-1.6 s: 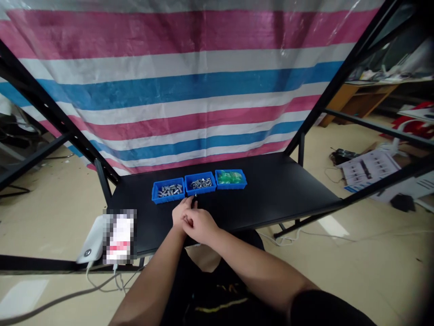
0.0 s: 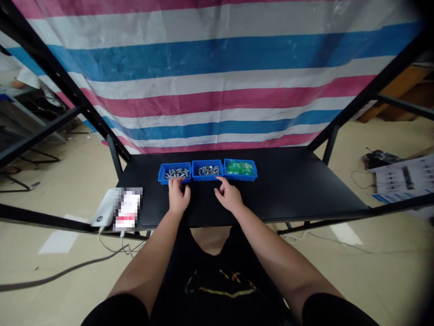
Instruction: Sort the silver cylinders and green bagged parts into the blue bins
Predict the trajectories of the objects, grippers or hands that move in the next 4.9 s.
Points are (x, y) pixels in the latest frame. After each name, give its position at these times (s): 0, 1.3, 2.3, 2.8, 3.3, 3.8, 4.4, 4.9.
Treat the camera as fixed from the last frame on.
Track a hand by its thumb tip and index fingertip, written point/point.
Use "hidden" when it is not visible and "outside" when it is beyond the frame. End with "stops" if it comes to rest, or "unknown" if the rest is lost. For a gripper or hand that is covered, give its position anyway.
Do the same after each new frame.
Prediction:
blue plastic bin: (174, 173) (177, 190) (193, 197) stops
blue plastic bin: (207, 169) (210, 172) (199, 176) (195, 175) (193, 177) stops
pile of silver cylinders: (207, 170) (209, 172) (199, 178) (196, 178) (194, 180) (194, 184) (193, 187) (194, 189)
left hand: (186, 186)/(184, 180) (189, 203)/(186, 196) (180, 183)/(182, 180) (183, 184)/(180, 181) (181, 184)/(177, 183) (181, 182)/(176, 185) (179, 179)/(175, 184) (179, 179)/(176, 180)
right hand: (218, 189)/(216, 179) (215, 182)/(216, 177) (203, 186)/(202, 184) (210, 177)/(215, 170) (203, 184)/(207, 168) (205, 183)/(207, 165) (205, 188)/(207, 167) (206, 186)/(206, 168)

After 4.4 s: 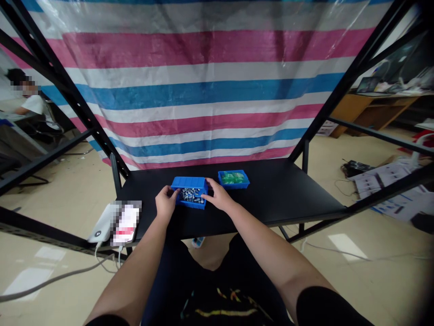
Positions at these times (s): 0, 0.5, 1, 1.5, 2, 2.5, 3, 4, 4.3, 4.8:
blue plastic bin: (192, 202) (192, 202) (192, 196) (193, 195) (194, 193) stops
blue plastic bin: (189, 185) (190, 185) (207, 172) (260, 173) (259, 177) (258, 176) (260, 176) (192, 164) (178, 166) (170, 169)
left hand: (178, 189)/(174, 195) (178, 189)/(175, 191) (182, 195)/(184, 190) (197, 202)/(195, 201) (202, 214)/(203, 192) (202, 205)/(201, 196) (201, 206)/(201, 197) (199, 205)/(201, 201) (199, 205)/(202, 200) (200, 204)/(203, 197)
right hand: (202, 196)/(203, 177) (203, 195)/(203, 178) (213, 187)/(222, 174) (256, 183)/(269, 183) (259, 185)/(270, 186) (254, 184)/(269, 185) (261, 184)/(271, 186) (194, 167)/(201, 162) (183, 164)/(187, 167) (181, 168)/(182, 167)

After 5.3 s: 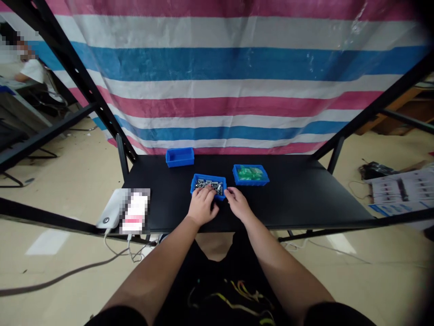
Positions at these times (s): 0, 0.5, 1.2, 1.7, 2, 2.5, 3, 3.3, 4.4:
blue plastic bin: (208, 187) (215, 184) (218, 174) stops
pile of silver cylinders: (209, 187) (216, 186) (220, 175) (219, 174) (217, 176) (218, 177) (220, 181) (220, 184) (219, 188)
left hand: (215, 204)/(218, 193) (207, 192)/(203, 179) (210, 184)/(201, 166) (210, 174)/(206, 166) (214, 176)/(208, 168) (213, 176)/(207, 170) (214, 174)/(207, 166) (214, 175)/(207, 166) (210, 178)/(211, 172)
right hand: (225, 193)/(226, 190) (227, 189)/(228, 190) (223, 186)/(229, 186) (223, 190)/(226, 190) (224, 191)/(225, 188) (222, 189)/(233, 174) (224, 190)/(234, 175) (224, 191)/(233, 176) (225, 192)/(230, 177)

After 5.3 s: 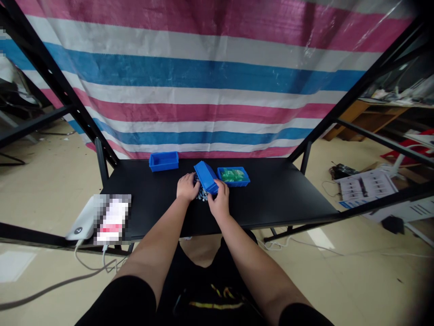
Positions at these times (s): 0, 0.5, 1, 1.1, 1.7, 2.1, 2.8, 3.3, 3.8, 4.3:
blue plastic bin: (207, 177) (207, 177) (211, 172) (212, 171) (215, 172) (217, 170) (195, 161) stops
left hand: (199, 181)/(196, 173) (198, 181)/(196, 174) (198, 180)/(197, 174) (198, 179)/(197, 174) (197, 178)/(198, 175) (195, 178)/(197, 176) (185, 181)/(187, 177) (186, 184)/(189, 178) (192, 186)/(195, 183) (194, 171)/(196, 165)
right hand: (212, 193)/(214, 180) (213, 193)/(214, 180) (213, 190)/(223, 179) (213, 190)/(224, 179) (218, 188)/(230, 179) (218, 188)/(229, 182) (205, 156)/(208, 156) (205, 165)/(206, 159) (214, 193)/(209, 190) (214, 195)/(209, 190)

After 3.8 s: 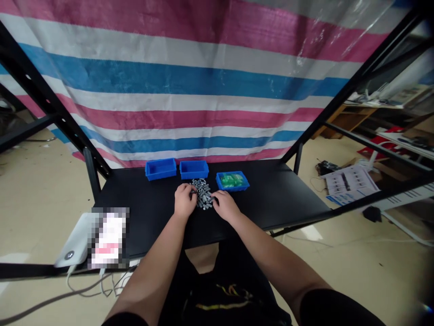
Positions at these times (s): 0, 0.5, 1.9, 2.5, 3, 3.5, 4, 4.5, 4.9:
blue plastic bin: (161, 169) (161, 169) (161, 169) (164, 168) (168, 168) (171, 170) (172, 173) (173, 186) (173, 186)
blue bin of green bagged parts: (233, 181) (233, 181) (233, 181) (237, 180) (235, 172) (225, 167) stops
left hand: (192, 194)/(196, 191) (193, 178)/(195, 172) (194, 176)/(193, 171) (185, 173)/(182, 170) (185, 173)/(183, 171) (190, 174)/(185, 174) (189, 174)/(186, 171) (187, 173)/(185, 171) (187, 173)/(185, 167)
right hand: (215, 199)/(209, 196) (215, 202)/(210, 197) (216, 201)/(214, 196) (228, 192)/(228, 186) (228, 180)/(228, 178) (214, 176)/(214, 172) (209, 174)/(205, 167) (208, 172)/(206, 167) (208, 173)/(204, 170)

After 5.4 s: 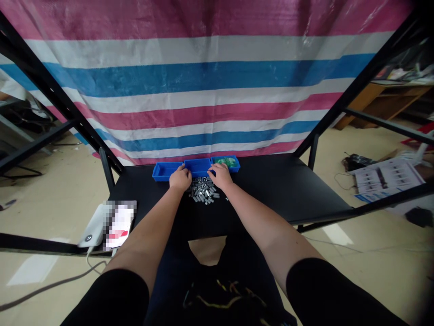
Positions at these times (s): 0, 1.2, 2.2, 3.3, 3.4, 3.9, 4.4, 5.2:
blue plastic bin: (197, 168) (199, 177) stops
blue bin of green bagged parts: (225, 164) (230, 173) stops
left hand: (190, 171)/(189, 173) (192, 183)/(191, 183) (196, 209)/(197, 202) (198, 210)/(199, 210) (198, 211)/(199, 210) (202, 214)/(200, 211) (200, 213)/(201, 213) (202, 216)/(207, 210)
right hand: (208, 171)/(208, 171) (212, 182)/(211, 182) (227, 209)/(225, 206) (213, 212)/(209, 210) (211, 211)/(208, 209) (212, 210)/(209, 208) (209, 215)/(208, 215) (230, 193)/(228, 188)

